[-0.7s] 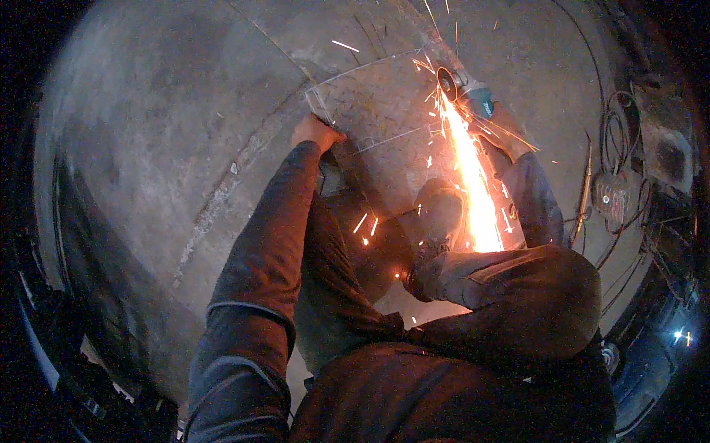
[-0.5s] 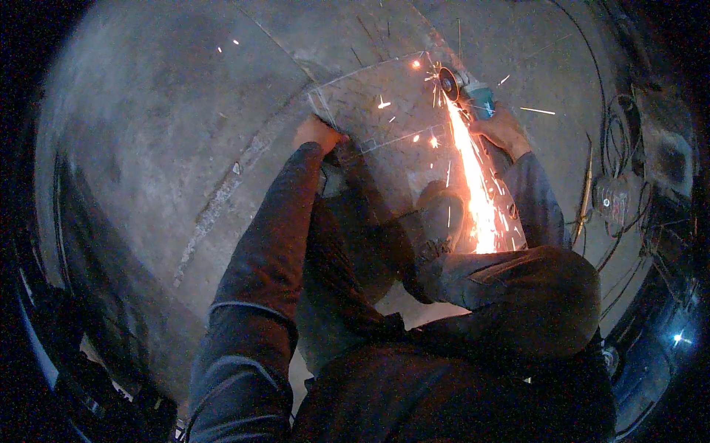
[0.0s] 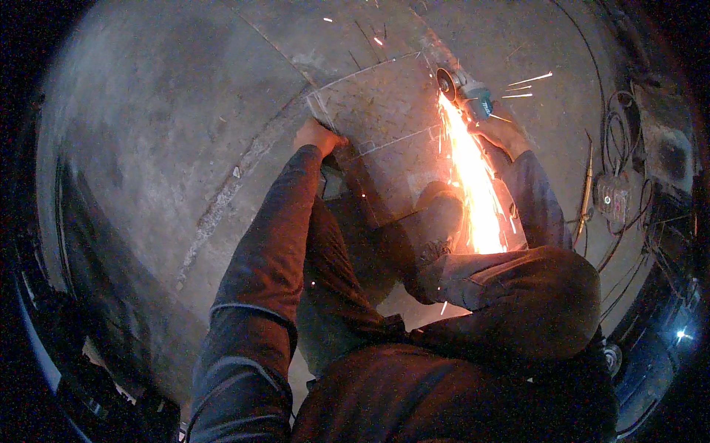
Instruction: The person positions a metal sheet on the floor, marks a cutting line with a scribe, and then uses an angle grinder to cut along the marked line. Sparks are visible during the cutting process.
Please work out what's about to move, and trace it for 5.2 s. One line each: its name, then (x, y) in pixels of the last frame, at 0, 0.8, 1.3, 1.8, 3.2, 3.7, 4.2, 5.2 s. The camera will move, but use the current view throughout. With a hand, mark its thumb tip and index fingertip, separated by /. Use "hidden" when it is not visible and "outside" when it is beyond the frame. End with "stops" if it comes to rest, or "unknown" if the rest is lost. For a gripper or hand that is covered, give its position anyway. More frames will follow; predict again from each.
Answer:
right hand: (471, 127)/(476, 109) (476, 133)/(490, 114) (471, 129)/(485, 109) (471, 126)/(486, 104) (463, 119)/(479, 100) (474, 122)/(483, 103) (474, 121)/(485, 106) (474, 124)/(482, 112)

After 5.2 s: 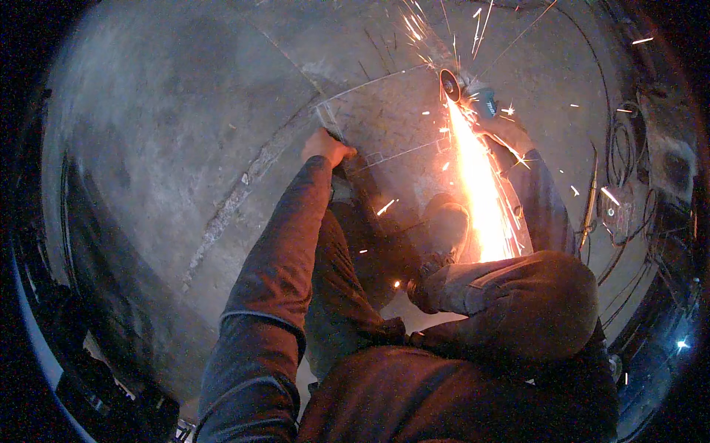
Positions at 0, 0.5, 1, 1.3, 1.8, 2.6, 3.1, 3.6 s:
teal angle grinder: (478, 97) (478, 94) (470, 88) (468, 88) (475, 89) (470, 80) stops
right hand: (477, 131)/(485, 119) (476, 125)/(482, 110) (471, 120)/(476, 100) (473, 119)/(476, 102) (473, 122)/(486, 103) (468, 113)/(482, 96) stops

